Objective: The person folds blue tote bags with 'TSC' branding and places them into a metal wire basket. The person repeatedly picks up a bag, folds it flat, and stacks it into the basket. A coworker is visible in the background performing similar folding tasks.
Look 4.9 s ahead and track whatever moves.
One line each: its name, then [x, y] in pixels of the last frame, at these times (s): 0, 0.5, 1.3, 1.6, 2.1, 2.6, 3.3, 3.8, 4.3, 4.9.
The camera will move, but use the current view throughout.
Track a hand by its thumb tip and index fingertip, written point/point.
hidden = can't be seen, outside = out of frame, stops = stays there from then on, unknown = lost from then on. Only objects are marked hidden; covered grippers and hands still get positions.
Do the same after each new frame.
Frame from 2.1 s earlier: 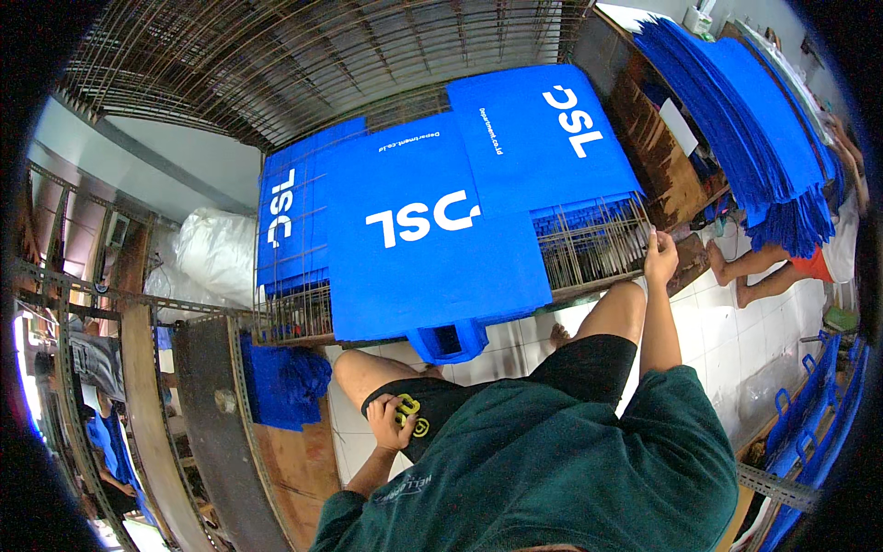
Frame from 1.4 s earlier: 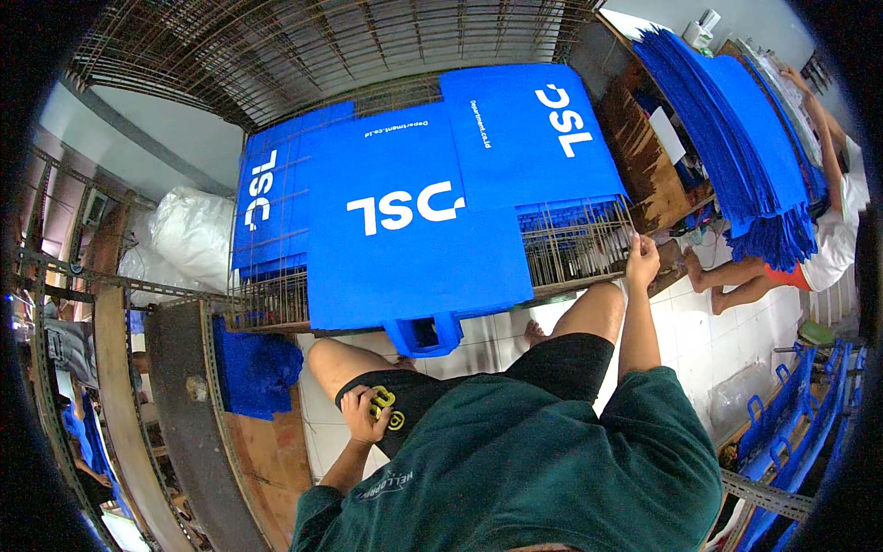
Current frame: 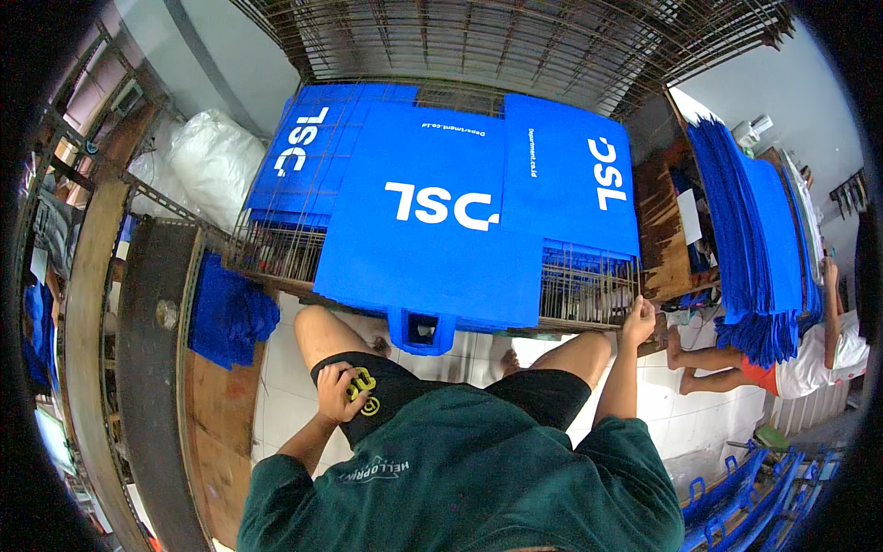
blue DSL tote bag: hidden hidden [809, 242] [783, 233] [826, 248] [773, 300] [486, 147] [186, 163] [172, 212] [228, 100]
left hand: [368, 393]/[359, 373] [366, 390]/[357, 371] [356, 382]/[343, 366] [352, 377]/[342, 363] [444, 297]/[437, 292] [614, 179]/[606, 161] outside unknown
right hand: [641, 296]/[642, 301] [645, 305]/[648, 307] [809, 292]/[788, 278] [804, 275]/[785, 285] [849, 228]/[850, 223] [850, 278]/[849, 207] [722, 45]/[753, 18] [349, 302]/[304, 356] [285, 223]/[255, 242] [334, 58]/[323, 34]

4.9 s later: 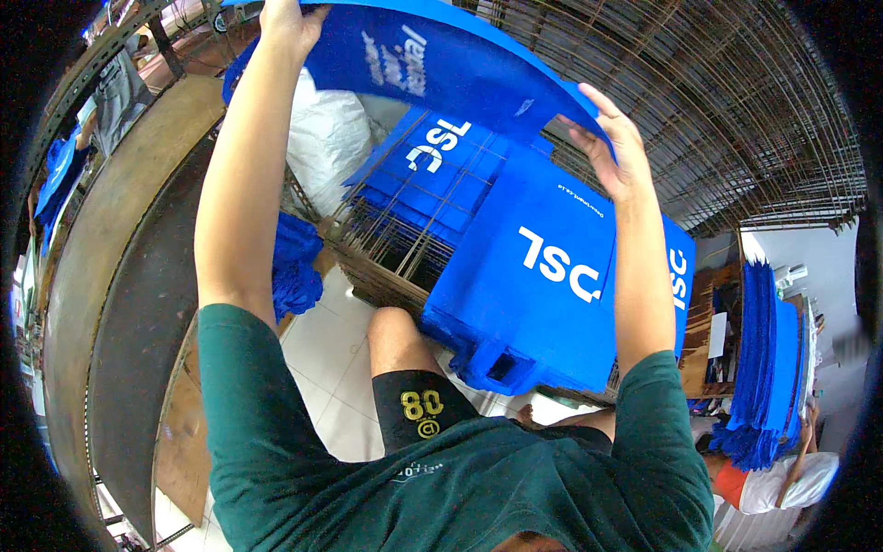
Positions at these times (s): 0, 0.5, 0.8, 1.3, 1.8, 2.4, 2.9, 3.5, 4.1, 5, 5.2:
blue DSL tote bag: [430, 72] [445, 133] [456, 155] [456, 161] [454, 160] [456, 160] [453, 152] stops
wire drying rack shelf: [676, 97] [676, 97] [676, 97] [676, 97] [676, 97] [676, 97] [676, 97] [655, 65] [554, 251] [545, 240] [545, 240]
blue DSL tote bag: hidden hidden hidden hidden hidden hidden hidden hidden [815, 364] [785, 377] [789, 393]
left hand: outside [333, 126]/[339, 124] [372, 172]/[358, 168] [371, 184]/[335, 177] [367, 184]/[340, 176] [369, 183]/[348, 179] [355, 210]/[326, 202] [415, 354]/[407, 355] [409, 357]/[402, 361] [580, 392]/[582, 388] [672, 415]/[681, 391]
right hand: [592, 119]/[582, 86] [514, 211]/[527, 181] [512, 225]/[519, 214] [505, 242]/[512, 241] [501, 243]/[506, 244] [503, 245]/[507, 245] [603, 210]/[612, 209] [783, 107]/[797, 109] [579, 380]/[588, 374] [760, 442]/[762, 439] [771, 441]/[776, 433]

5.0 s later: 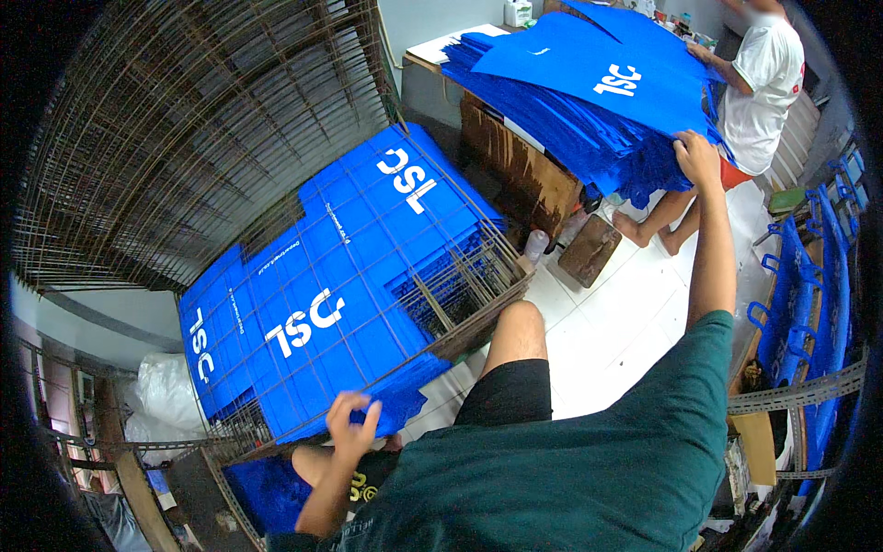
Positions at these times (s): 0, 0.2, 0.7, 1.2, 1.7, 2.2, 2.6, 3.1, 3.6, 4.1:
blue DSL tote bag: [600, 72] [611, 81] [554, 156] [289, 301] [301, 326] [301, 327] [303, 324] [305, 323] stops
left hand: [375, 404]/[367, 403] [467, 326]/[455, 290] [485, 121]/[482, 95] [226, 357]/[217, 316] [268, 385]/[254, 379] [265, 391]/[256, 384] [263, 392]/[255, 383] [264, 392]/[255, 385] [254, 395]/[232, 394] [217, 410]/[193, 412]
right hand: [680, 144]/[679, 137] [680, 137]/[674, 122] [704, 247]/[734, 209] [441, 325]/[437, 298] [416, 334]/[414, 305] [420, 330]/[417, 316] [423, 325]/[419, 316] [423, 327]/[420, 316] [421, 327]/[423, 309] [490, 290]/[493, 278]

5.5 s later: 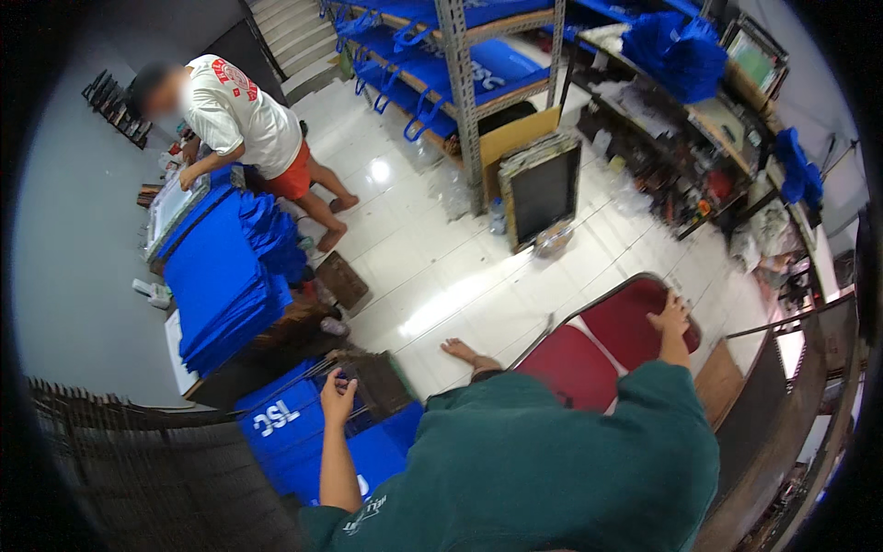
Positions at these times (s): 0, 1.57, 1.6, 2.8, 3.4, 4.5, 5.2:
red padded folding chair: [600, 345] hidden hidden hidden [542, 499] stops
blue DSL tote bag: hidden [186, 237] [186, 237] [202, 265] [236, 246] [299, 472] [283, 429]
left hand: [355, 383]/[340, 370] [400, 335]/[389, 339] [391, 331]/[381, 336] [328, 371]/[335, 376] [279, 365]/[299, 341] outside [348, 470]/[338, 483]
right hand: [649, 317]/[673, 288] [536, 212]/[537, 201] [521, 202]/[521, 192] [270, 219]/[271, 210] [287, 174]/[278, 176] [295, 348]/[278, 360] [283, 342]/[266, 335]

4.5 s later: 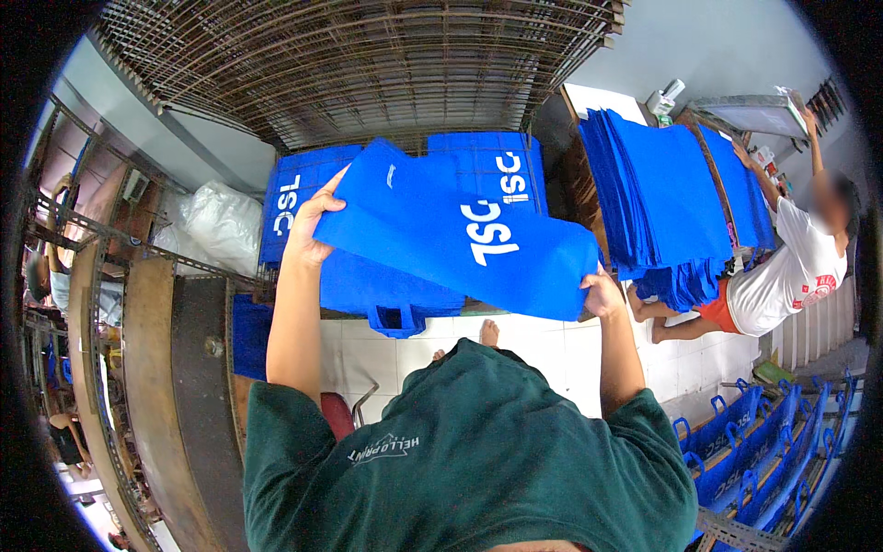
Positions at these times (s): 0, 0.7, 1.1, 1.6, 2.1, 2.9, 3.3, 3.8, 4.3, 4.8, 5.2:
blue DSL tote bag: [462, 232] [494, 183] [496, 186] [497, 191] [496, 190] [496, 195] [491, 182] stops
left hand: [341, 207]/[363, 166] [426, 238]/[416, 218] [439, 228]/[437, 223] [434, 248]/[429, 245] [433, 250]/[427, 251] [432, 249]/[427, 250] [432, 247]/[424, 248] [420, 322]/[412, 324] [364, 370]/[358, 370] [391, 342]/[385, 339] [408, 352]/[401, 348]
right hand: [583, 286]/[576, 251] [574, 229]/[586, 210] [582, 229]/[593, 211] [582, 236]/[590, 217] [581, 231]/[587, 213] [585, 235]/[590, 220] [582, 232]/[586, 221] [554, 262]/[563, 245] [557, 291]/[565, 277] [578, 378]/[586, 372] [599, 360]/[604, 351]

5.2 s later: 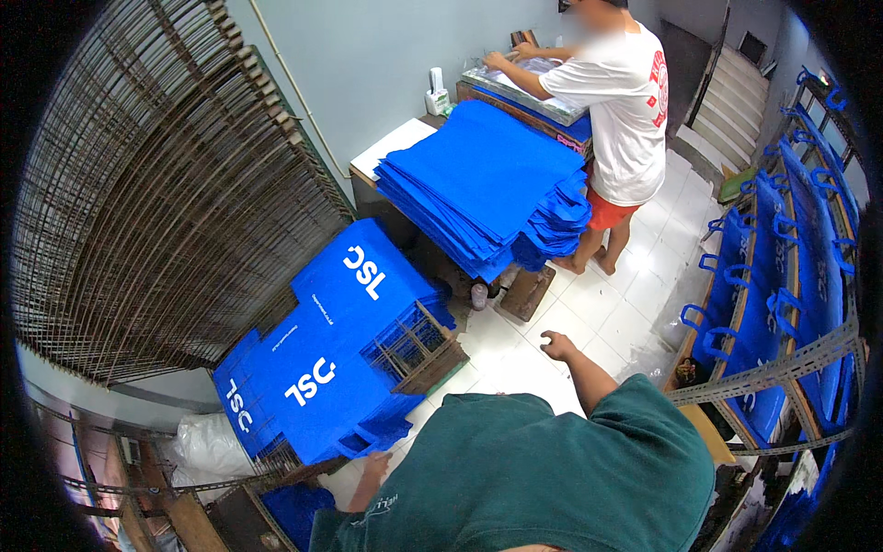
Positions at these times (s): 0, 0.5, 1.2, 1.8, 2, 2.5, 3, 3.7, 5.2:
blue DSL tote bag: hidden hidden hidden [556, 110] [556, 110] [556, 110] [469, 201] [279, 548] outside
left hand: [393, 455]/[388, 456] [431, 436]/[422, 430] [437, 448]/[427, 444] [433, 455]/[421, 453] [436, 458]/[424, 455] [428, 482]/[417, 481] [432, 486]/[418, 487] [315, 443]/[275, 427] outside
right hand: [541, 348]/[543, 336] [573, 340]/[575, 328] [560, 338]/[560, 327] [523, 316]/[518, 304] [516, 271]/[507, 264] [592, 176]/[575, 189] [541, 186]/[542, 181] [383, 353]/[343, 338] [262, 468]/[278, 496]

